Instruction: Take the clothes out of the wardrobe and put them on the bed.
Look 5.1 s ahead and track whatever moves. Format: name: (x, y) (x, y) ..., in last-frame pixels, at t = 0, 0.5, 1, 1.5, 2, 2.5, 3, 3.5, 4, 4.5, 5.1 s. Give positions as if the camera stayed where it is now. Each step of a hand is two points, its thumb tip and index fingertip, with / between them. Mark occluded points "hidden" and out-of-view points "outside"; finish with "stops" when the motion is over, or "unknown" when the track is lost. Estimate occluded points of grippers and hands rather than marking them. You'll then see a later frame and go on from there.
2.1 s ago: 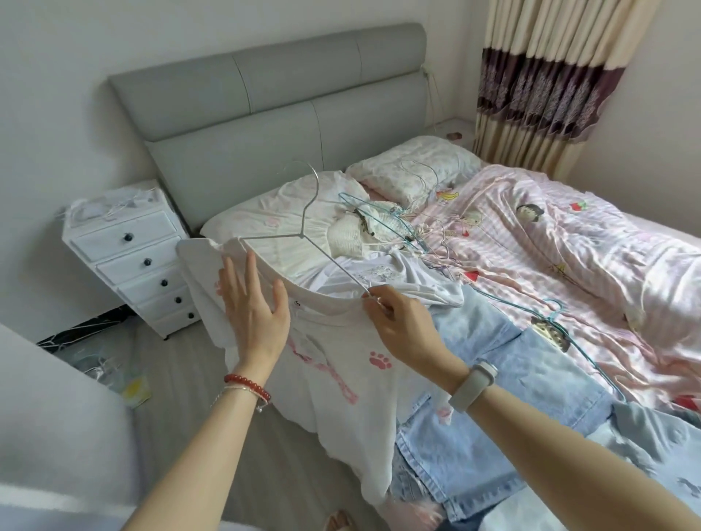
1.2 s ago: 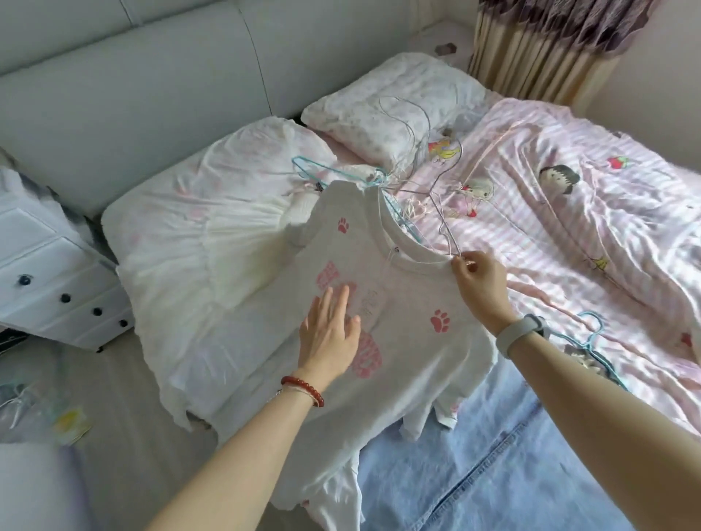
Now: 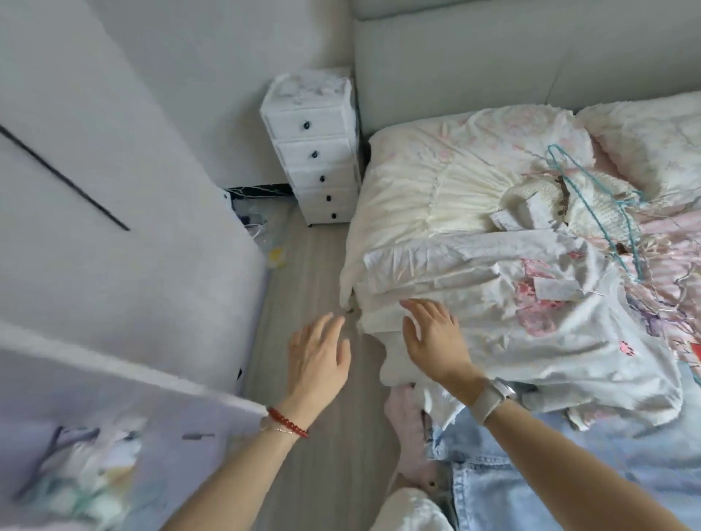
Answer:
left hand: (343, 336)/(340, 314) outside outside outside outside outside outside/(10, 501) outside outside outside outside
right hand: (405, 316)/(400, 299) outside outside outside outside outside outside outside unknown

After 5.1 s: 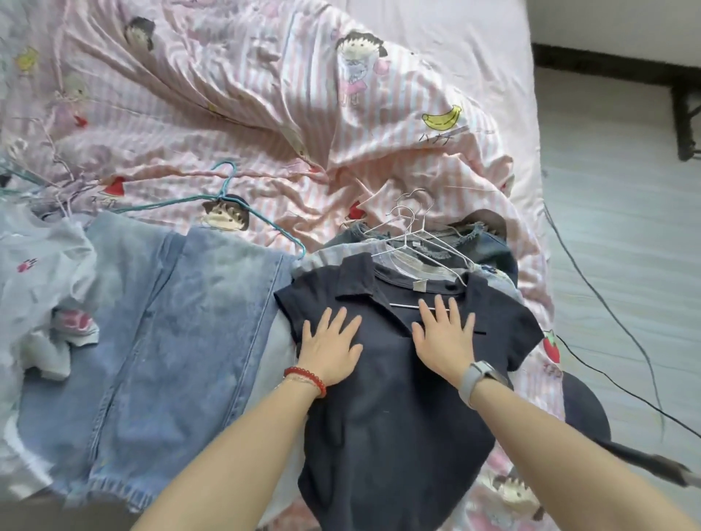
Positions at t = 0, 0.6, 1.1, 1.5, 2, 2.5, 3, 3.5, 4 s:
black collared top on a hanger: (394, 389) (318, 486) hidden hidden hidden hidden hidden hidden hidden
left hand: (357, 340)/(356, 310) outside unknown
right hand: (415, 322)/(423, 296) outside/(26, 488) unknown

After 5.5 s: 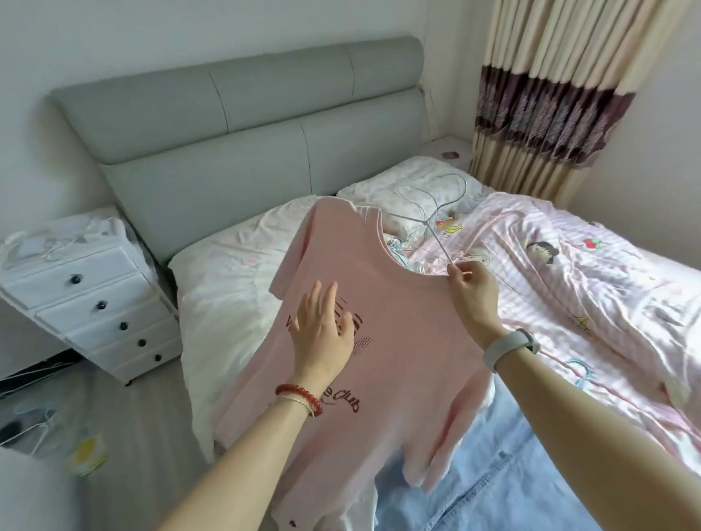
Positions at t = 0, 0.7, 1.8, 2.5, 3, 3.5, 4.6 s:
pink T-shirt with red lettering on a hanger: (356, 356) (365, 373) (355, 370) stops
left hand: (346, 310)/(332, 279) (400, 381)/(392, 361) unknown
right hand: (452, 265)/(448, 267) (451, 333)/(451, 322) outside unknown

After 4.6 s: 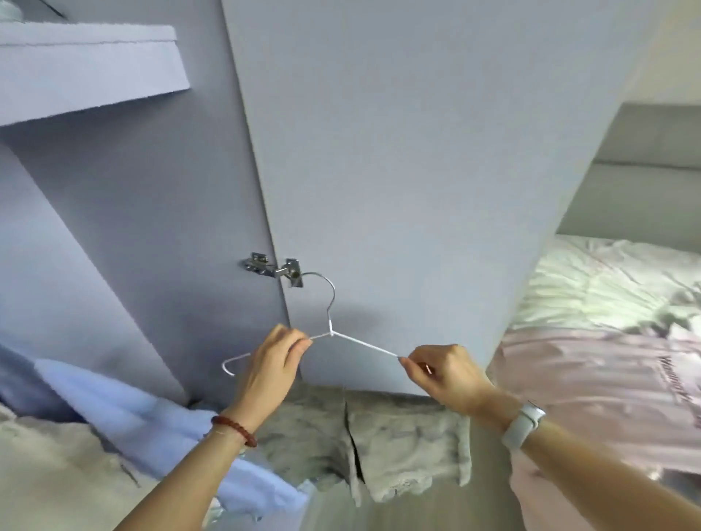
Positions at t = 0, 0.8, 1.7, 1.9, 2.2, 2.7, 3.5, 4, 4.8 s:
camouflage trousers on a hanger: (367, 438) outside outside outside outside outside outside outside outside
blue button-up shirt on a hanger: (142, 427) (142, 427) (142, 427) (142, 427) (142, 427) (142, 427) (142, 427) (142, 427) (137, 389)
left hand: (304, 339)/(304, 348) outside outside outside outside outside (587, 525)/(575, 497) (399, 461)/(401, 429) outside
right hand: (401, 356)/(419, 376) outside outside outside outside outside outside (474, 448)/(466, 412) (62, 305)/(54, 283)

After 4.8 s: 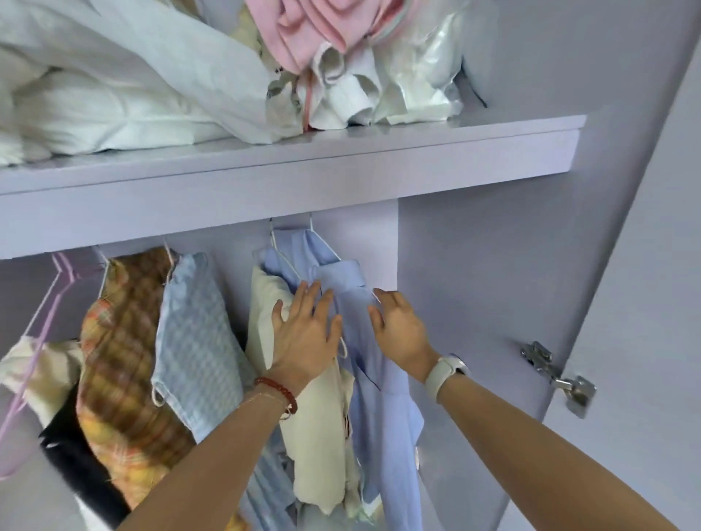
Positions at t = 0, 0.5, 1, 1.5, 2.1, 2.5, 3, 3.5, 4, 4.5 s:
blue button-up shirt on a hanger: (378, 394) (351, 387) (407, 464) outside hidden hidden hidden hidden hidden hidden
left hand: (334, 312)/(328, 283) (300, 328)/(296, 298) (343, 344)/(347, 313) outside unknown
right hand: (372, 306)/(375, 287) (359, 275)/(364, 283) (471, 388)/(472, 410) outside unknown

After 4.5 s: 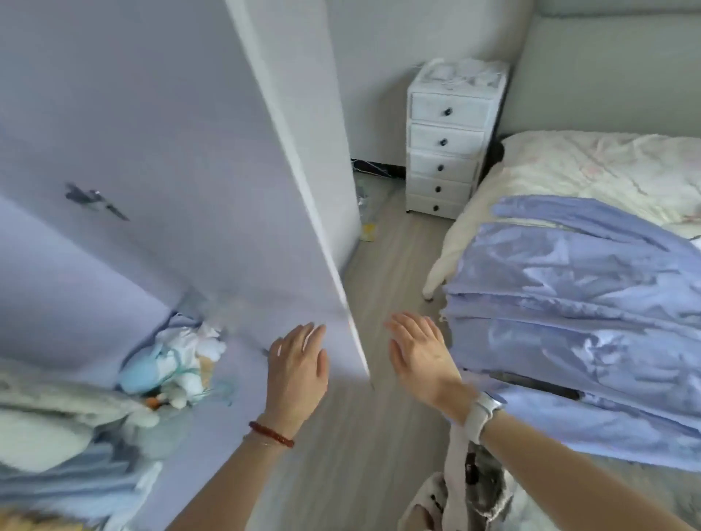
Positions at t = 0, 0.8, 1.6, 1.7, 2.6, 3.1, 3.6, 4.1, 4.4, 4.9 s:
beige trousers on a hanger: (55, 411) (55, 411) outside outside (232, 443) (453, 516) outside outside outside outside
left hand: (318, 359)/(321, 335) outside outside outside (113, 397)/(124, 397) (558, 431)/(549, 426) outside outside outside (577, 402)/(592, 366)
right hand: (393, 342)/(386, 324) outside outside outside (143, 410)/(155, 374) (624, 451)/(635, 494) outside outside outside (672, 445)/(697, 418)

